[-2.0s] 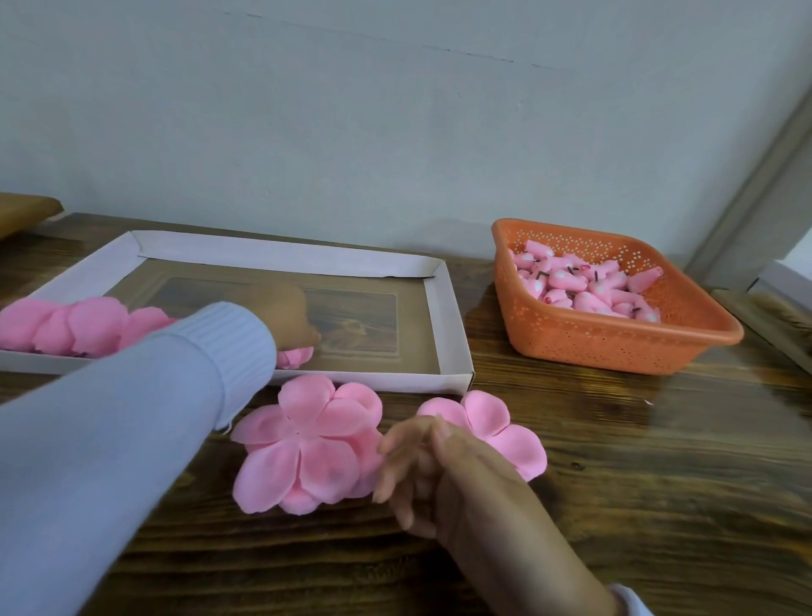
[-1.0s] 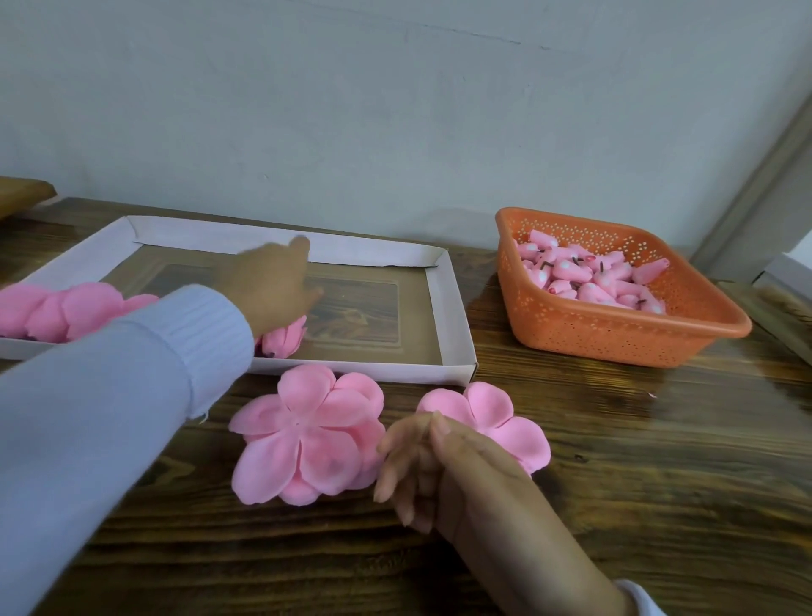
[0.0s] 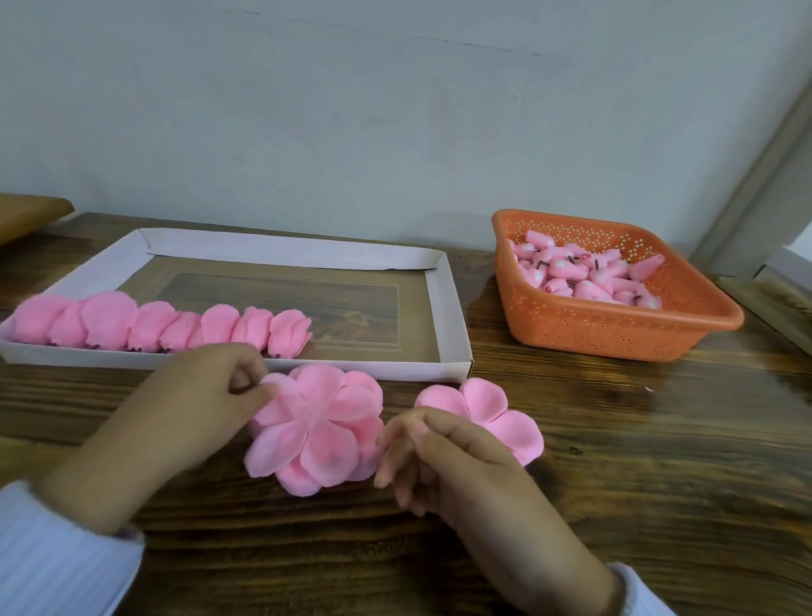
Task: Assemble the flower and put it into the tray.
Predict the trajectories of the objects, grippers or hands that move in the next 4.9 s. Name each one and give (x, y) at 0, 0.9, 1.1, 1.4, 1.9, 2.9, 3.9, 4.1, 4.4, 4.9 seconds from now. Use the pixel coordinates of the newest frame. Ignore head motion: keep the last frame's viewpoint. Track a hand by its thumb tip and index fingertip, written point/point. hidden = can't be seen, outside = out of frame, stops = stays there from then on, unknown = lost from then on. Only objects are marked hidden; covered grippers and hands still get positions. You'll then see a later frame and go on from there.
pink flower bud with stem: hidden hidden hidden hidden hidden hidden (536, 348) (530, 365) stops
large pink five-petal sheet: (311, 420) (338, 404) (338, 401) (337, 397) (337, 386) (338, 395) (317, 409) stops
left hand: (274, 383)/(267, 396) (390, 456)/(344, 401) (376, 434)/(334, 396) (361, 472)/(323, 475) (389, 442)/(353, 431) (392, 420)/(350, 418) (448, 464)/(419, 460) (475, 442)/(433, 425) (450, 503)/(421, 468) (443, 483)/(448, 470)
right hand: (405, 425)/(373, 450) (402, 432)/(371, 452) (404, 428)/(376, 448) (447, 379)/(431, 379) (593, 244)/(585, 245) (574, 295)/(580, 298) (544, 330)/(524, 334) (537, 350)/(524, 352) stops

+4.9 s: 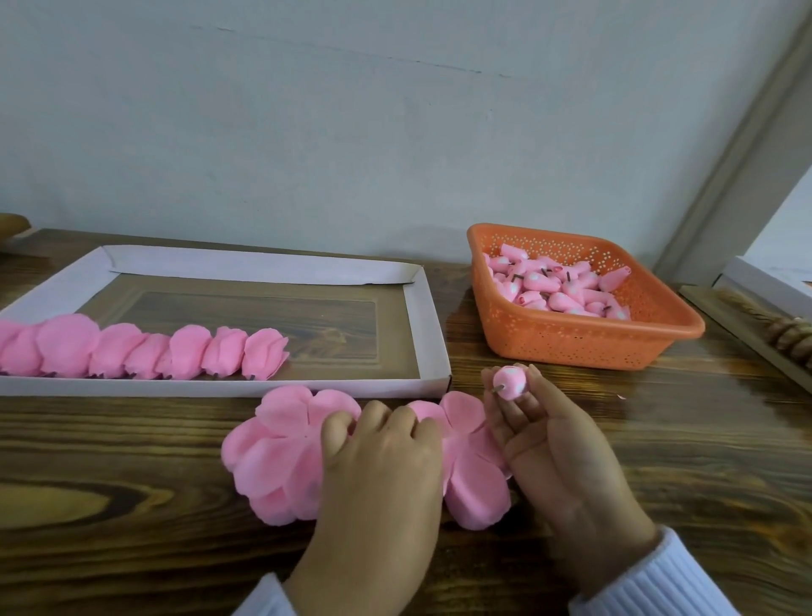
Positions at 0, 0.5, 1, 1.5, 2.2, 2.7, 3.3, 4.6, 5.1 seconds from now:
pink flower bud with stem: (509, 382) (493, 381) (480, 391) (477, 396) (419, 439) (386, 429) (426, 457) (447, 459) (486, 393)
pink five-petal sheet: (462, 442) (442, 422) (428, 406) (439, 391) (438, 456) (402, 442) (426, 460) (447, 462) (482, 396)
left hand: (425, 503)/(429, 491) (427, 399)/(458, 394) (397, 385)/(436, 379) (443, 399)/(436, 411) (462, 419)/(474, 423) (409, 399)/(407, 383) (458, 469)/(461, 399) (501, 486)/(491, 399) (450, 458)/(445, 324)
right hand: (518, 365)/(506, 366) (501, 365)/(482, 378) (463, 389)/(485, 383) (453, 393)/(475, 387) (399, 449)/(376, 404) (416, 471)/(385, 406) (418, 448)/(412, 445) (454, 430)/(429, 423) (480, 391)/(449, 397)

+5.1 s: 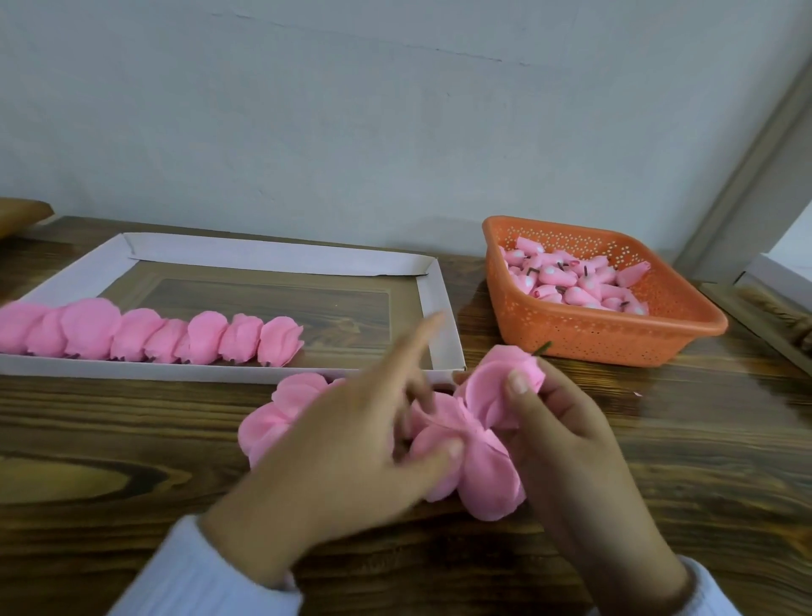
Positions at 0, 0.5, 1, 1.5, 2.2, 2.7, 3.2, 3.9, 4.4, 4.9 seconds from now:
pink flower bud with stem: (504, 384) (511, 386) (501, 394) (451, 438) (465, 435) (438, 438) (406, 420) (462, 464) (461, 473) (476, 468)
pink five-petal sheet: (500, 386) (508, 389) (498, 396) (451, 447) hidden hidden hidden hidden hidden hidden
large pink five-petal sheet: (289, 409) (327, 425) (325, 392) (415, 383) (474, 426) (449, 448) (414, 424) (464, 467) (462, 478) (478, 472)
left hand: (467, 447)/(464, 312) (307, 422)/(274, 440) (324, 343)/(314, 371) (398, 366)/(417, 391) (450, 390)/(486, 375) (494, 444)/(501, 421) (450, 416)/(434, 379) (522, 497)/(489, 373) (509, 495)/(507, 377) (511, 516)/(523, 394)
right hand: (499, 380)/(465, 387) (514, 376)/(481, 369) (500, 372)/(473, 371) (430, 427)/(434, 423) (441, 437)/(434, 425) (403, 487)/(386, 431) (480, 419)/(470, 381) (451, 431)/(451, 424) (447, 463)/(436, 452) (487, 419)/(482, 432)

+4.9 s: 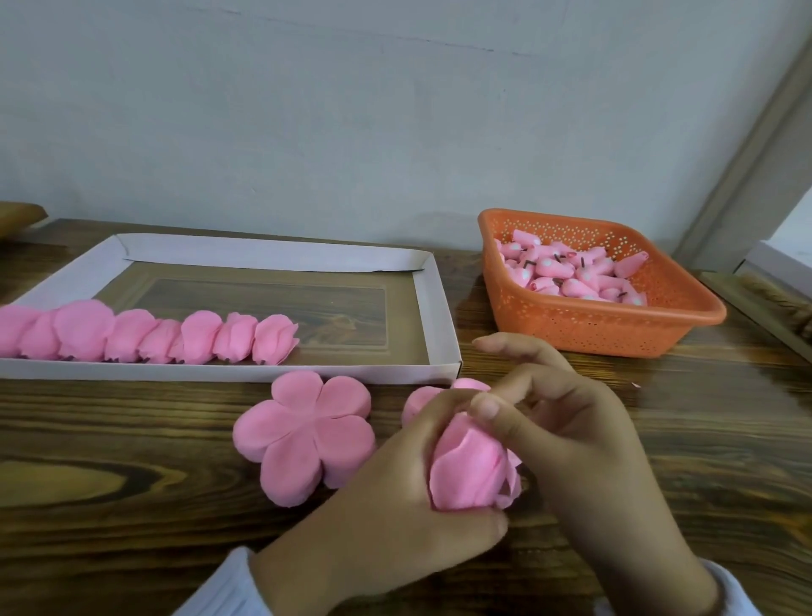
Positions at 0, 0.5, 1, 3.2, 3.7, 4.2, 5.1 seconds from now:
pink flower bud with stem: (468, 462) (448, 476) (464, 469) (443, 436) (449, 443) (457, 465) (422, 418)
large pink five-petal sheet: (468, 466) (448, 481) (464, 473) (446, 439) (451, 440) (459, 457) (428, 418)
left hand: (505, 509)/(516, 387) (495, 493)/(479, 319) (509, 513)/(508, 384) (496, 480)/(475, 389) (497, 488)/(467, 406) (521, 500)/(477, 408) (478, 457)/(455, 433)
right hand: (477, 413)/(474, 426) (440, 464)/(416, 450) (464, 430)/(454, 437) unknown

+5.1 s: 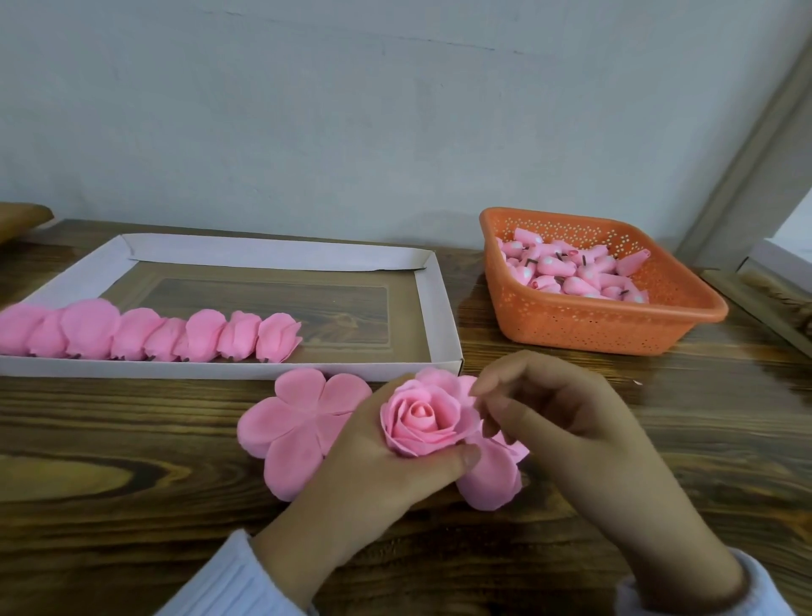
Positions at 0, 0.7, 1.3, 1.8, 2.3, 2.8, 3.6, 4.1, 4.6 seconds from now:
pink flower bud with stem: (422, 414) (435, 424) (437, 429) (429, 422) (431, 428) (429, 426) (424, 425) (430, 435) (427, 425)
large pink five-petal sheet: (429, 414) (437, 422) (439, 426) (432, 422) (436, 427) (436, 430) (430, 438) (433, 446) (431, 434)
left hand: (478, 453)/(455, 428) (496, 466)/(468, 391) (431, 443)/(458, 372) (498, 471)/(493, 410) (501, 470)/(495, 419) (494, 488)/(474, 421) (474, 444)/(499, 428) (499, 501)/(509, 461) (486, 483)/(493, 450)
right hand: (490, 403)/(472, 403) (489, 413)/(452, 419) (484, 398)/(463, 390) (486, 398)/(454, 412) (490, 399)/(456, 392) (510, 434)/(450, 447) (493, 457)/(482, 459) (460, 442)/(462, 460) (483, 440)/(471, 433)

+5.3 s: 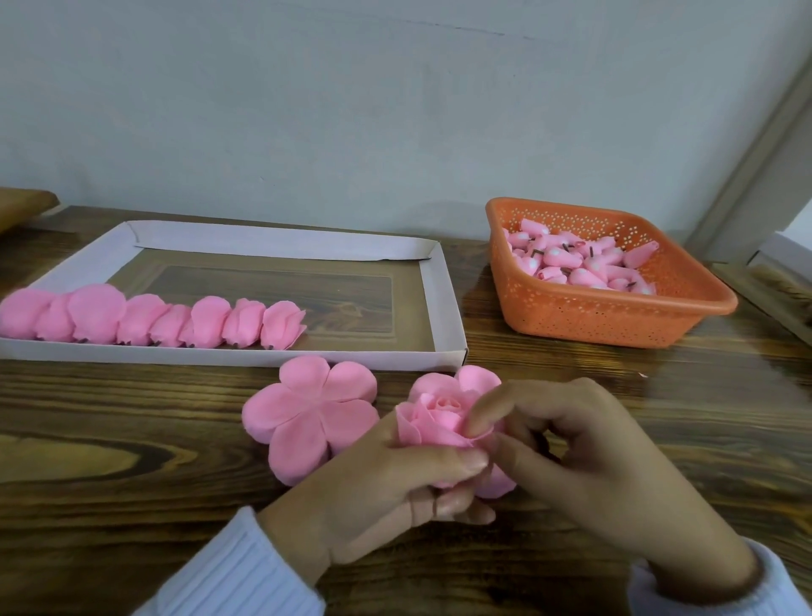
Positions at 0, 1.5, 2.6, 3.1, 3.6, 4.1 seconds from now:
pink flower bud with stem: (444, 414) (440, 411) (446, 406) (440, 402) (451, 403) (444, 392)
large pink five-petal sheet: (444, 424) (443, 422) (449, 419) (446, 417) (453, 415) (445, 405)
left hand: (492, 465)/(514, 449) (474, 470)/(488, 429) (448, 420)/(502, 420) (447, 408)/(493, 402) (469, 433)/(497, 397) (482, 408)/(478, 373)
right hand: (479, 439)/(466, 441) (451, 453)/(428, 428) (487, 449)/(466, 451) (467, 436)/(455, 443) (469, 417)/(459, 395) (472, 393)/(486, 419)

